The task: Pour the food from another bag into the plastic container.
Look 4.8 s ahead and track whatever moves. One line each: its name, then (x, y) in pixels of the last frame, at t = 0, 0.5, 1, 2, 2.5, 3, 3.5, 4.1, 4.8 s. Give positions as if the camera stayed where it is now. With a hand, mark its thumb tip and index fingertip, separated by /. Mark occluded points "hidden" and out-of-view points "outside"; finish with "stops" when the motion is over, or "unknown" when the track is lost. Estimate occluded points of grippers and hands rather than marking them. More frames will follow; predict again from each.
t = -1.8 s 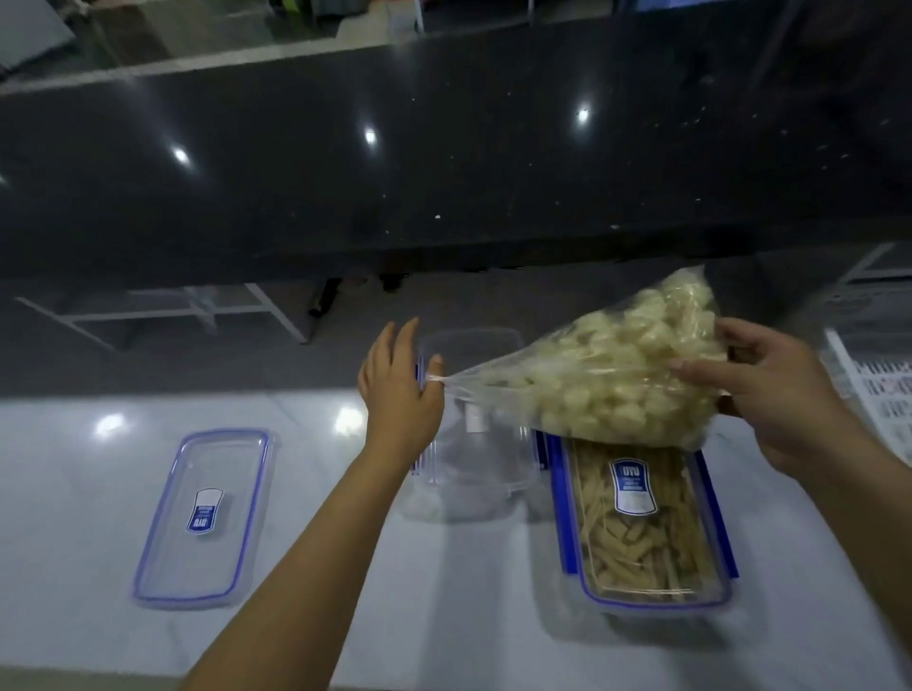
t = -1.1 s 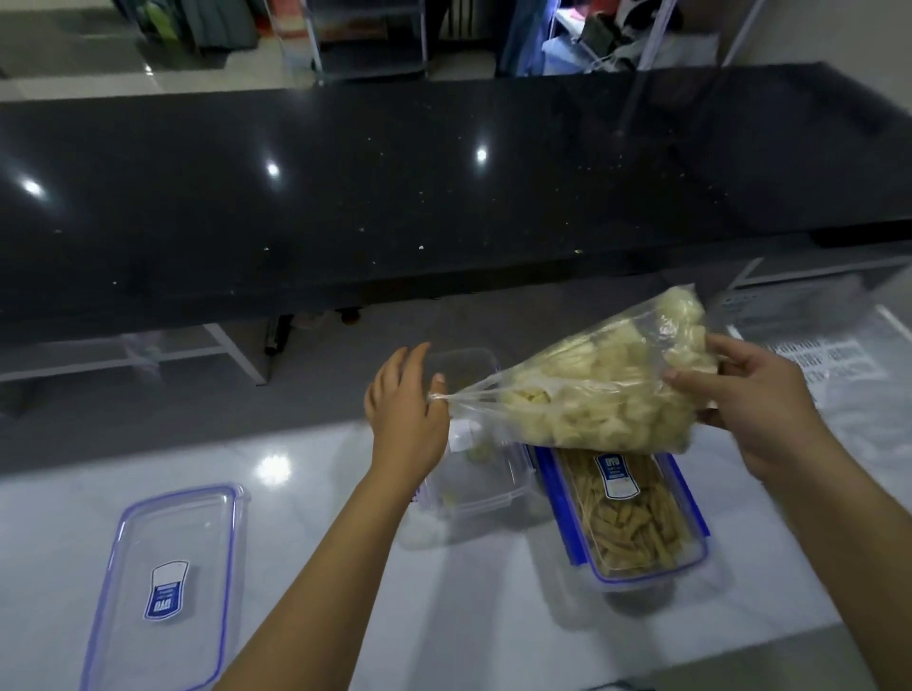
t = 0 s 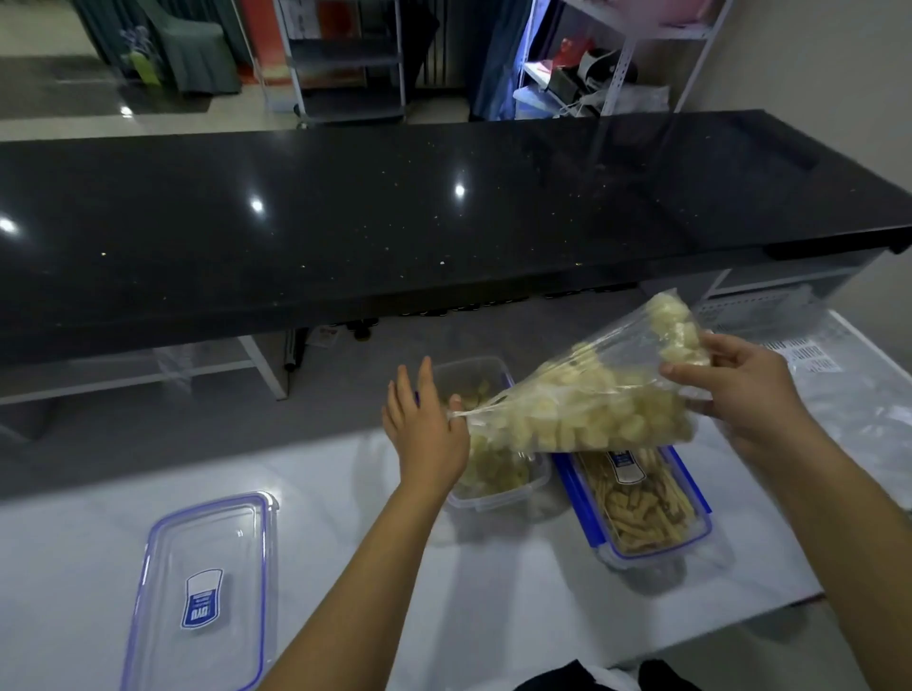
clear plastic food bag: (591, 390) (592, 376) (582, 379) (558, 420) (567, 457) (534, 453) (520, 474) (500, 467) (481, 426)
clear plastic container for pale food chunks: (484, 437) (484, 437) (484, 437) (480, 439) (467, 495) (474, 504) stops
left hand: (448, 397)/(422, 358) (438, 401)/(422, 361) (435, 415)/(424, 375) (451, 427)/(427, 385) (429, 514)/(402, 457) (439, 433)/(435, 396) (526, 429)/(535, 404) (470, 411)/(488, 405) (444, 359)/(458, 350)
right hand: (657, 374)/(674, 341) (655, 362)/(673, 323) (632, 366)/(644, 330) (597, 411)/(613, 372) (623, 450)/(636, 431) (588, 413)/(585, 422) (556, 487)/(543, 450) (517, 498)/(507, 454) (535, 409)/(533, 401)

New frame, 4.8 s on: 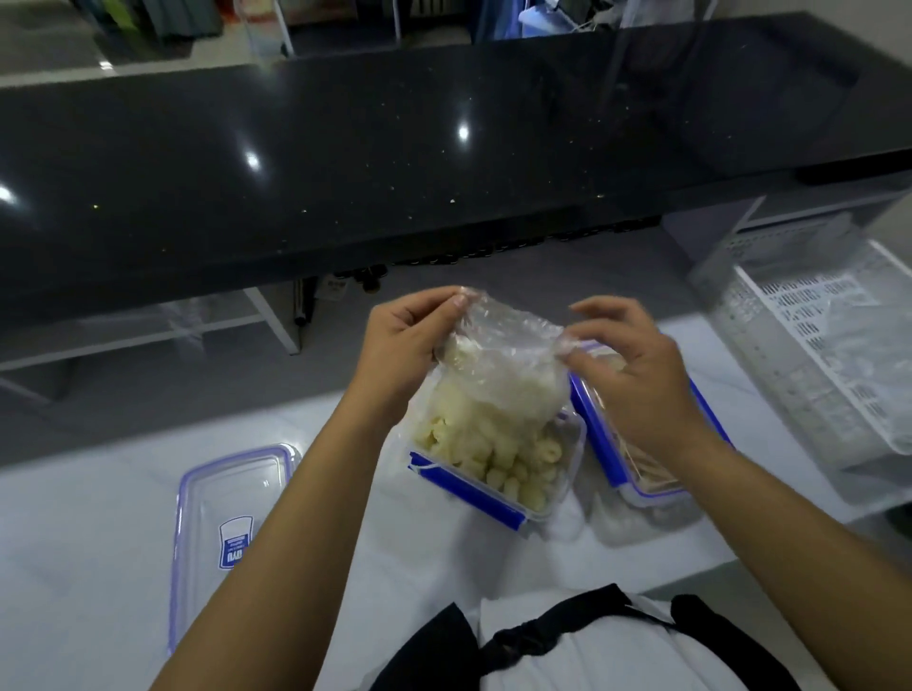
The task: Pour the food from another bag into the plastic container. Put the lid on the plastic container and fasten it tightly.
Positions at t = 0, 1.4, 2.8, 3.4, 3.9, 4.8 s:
clear plastic food bag: (502, 370) (560, 289) (479, 274) (578, 291) (836, 256) (650, 231)
clear plastic container for pale food chunks: (492, 456) (492, 456) (492, 456) (492, 456) (492, 456) (509, 441)
left hand: (460, 302)/(474, 292) (447, 300)/(450, 271) (413, 230)/(410, 245) (644, 256)/(639, 263) (895, 371)/(907, 295) (509, 486)/(443, 449)
right hand: (558, 351)/(555, 342) (663, 268)/(651, 262) (641, 264)/(635, 275) (787, 244)/(784, 243) outside (564, 456)/(542, 388)

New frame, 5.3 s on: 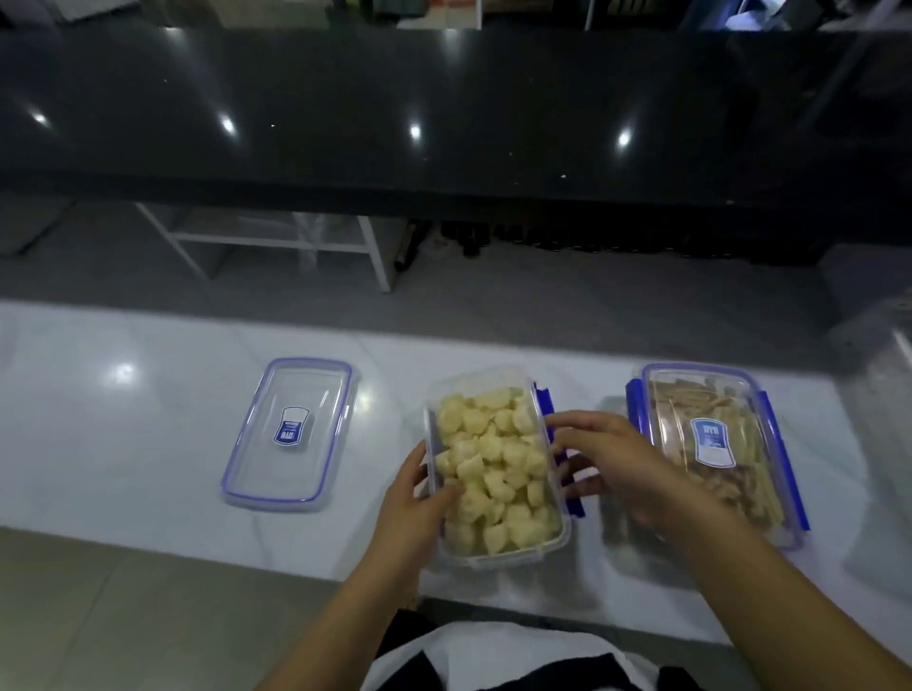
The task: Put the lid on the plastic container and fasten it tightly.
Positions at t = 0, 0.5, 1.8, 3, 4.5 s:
clear plastic container for pale food chunks: (496, 473) (454, 464) (418, 427) (421, 428) (437, 433)
clear lid with blue rim: (291, 432) (291, 432) (281, 450) (427, 420) (441, 423)
left hand: (457, 486)/(448, 436) (406, 471)/(411, 423) (216, 457)/(224, 431) (395, 405)/(390, 368) (399, 423)/(396, 372)
right hand: (554, 444)/(536, 433) (508, 456)/(498, 430) (282, 419)/(331, 399) (388, 412)/(419, 365) (484, 433)/(506, 398)

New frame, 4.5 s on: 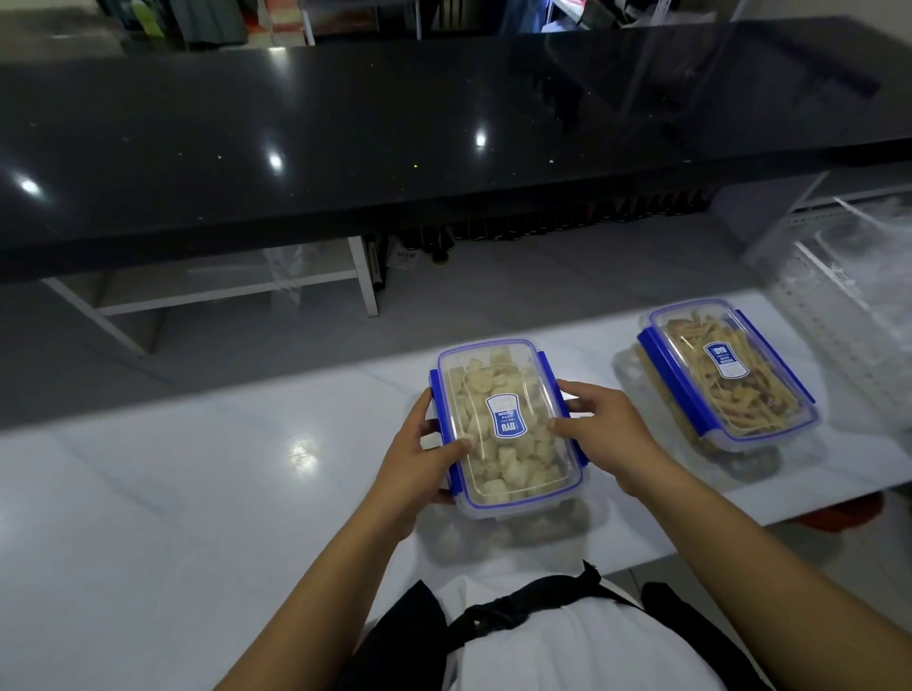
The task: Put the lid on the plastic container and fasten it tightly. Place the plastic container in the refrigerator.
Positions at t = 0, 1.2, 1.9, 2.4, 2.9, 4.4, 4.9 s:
clear plastic container for pale food chunks: (507, 430) (585, 406) (531, 418) (459, 432) (440, 431) stops
clear lid with blue rim: (506, 420) (592, 396) (536, 409) (461, 423) (452, 423) stops
lidded container of tan food strips: (728, 373) (712, 378) (648, 390) (584, 400) (593, 394) (671, 414) (702, 447)
left hand: (467, 434)/(438, 387) (565, 414)/(532, 370) (505, 425)/(479, 380) (427, 445)/(399, 397) (602, 448)/(597, 373) (790, 464)/(694, 401) (698, 438)/(673, 418)
right hand: (549, 415)/(552, 378) (758, 367)/(752, 339) (701, 373)/(693, 345) (626, 387)/(629, 358) (694, 455)/(712, 405) (776, 411)/(745, 399) (778, 438)/(764, 435)

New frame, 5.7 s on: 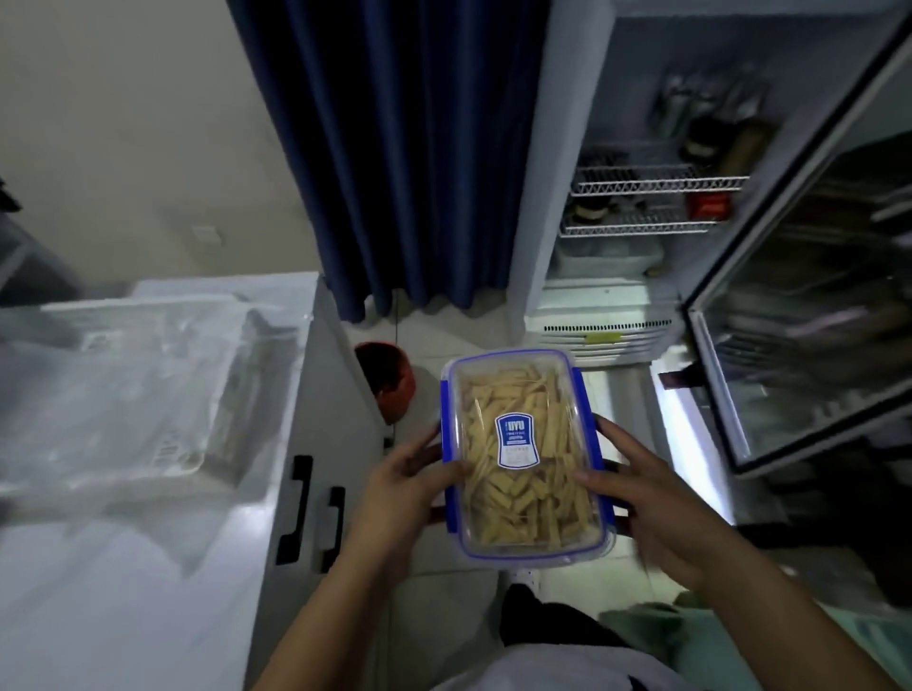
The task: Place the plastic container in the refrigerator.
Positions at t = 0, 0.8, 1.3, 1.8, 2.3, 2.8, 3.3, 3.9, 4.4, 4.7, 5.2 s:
lidded container of tan food strips: (524, 456) (703, 257) (722, 216) (703, 189) (697, 157) (685, 148) (672, 145) stops
left hand: (466, 464)/(453, 419) (596, 163)/(570, 154) (605, 132)/(590, 121) (679, 171)/(679, 174) (682, 162)/(675, 166) (684, 157)/(669, 147) (668, 156)/(657, 149) (678, 173)/(664, 150) (627, 216)/(590, 196) (521, 344)/(465, 334) (359, 624)/outside
right hand: (575, 473)/(576, 411) (741, 268)/(752, 250) (734, 235)/(762, 213) (730, 197)/(744, 182) (722, 170)/(733, 140) (707, 167)/(710, 149) (693, 178)/(695, 163) (695, 182)/(701, 160) (636, 197)/(629, 175) (532, 305)/(504, 265) (333, 562)/(255, 550)

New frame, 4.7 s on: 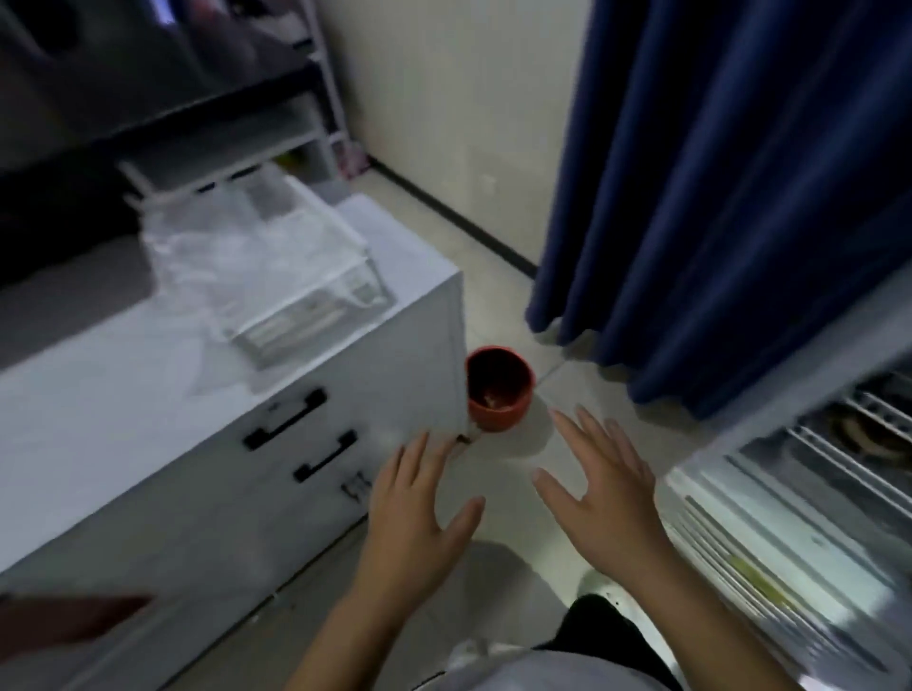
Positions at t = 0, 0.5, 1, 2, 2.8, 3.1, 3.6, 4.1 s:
clear plastic container for pale food chunks: hidden outside outside outside outside (4, 678) (380, 688) (713, 610)
clear lid with blue rim: hidden outside outside outside outside outside (379, 688) (732, 602)
left hand: (480, 493)/(451, 430) (147, 539)/(65, 514) outside outside outside outside/(29, 570) (300, 671)/(370, 561) (638, 565)/(687, 496)
right hand: (532, 471)/(550, 405) (163, 484)/(144, 425) outside outside outside outside outside outside

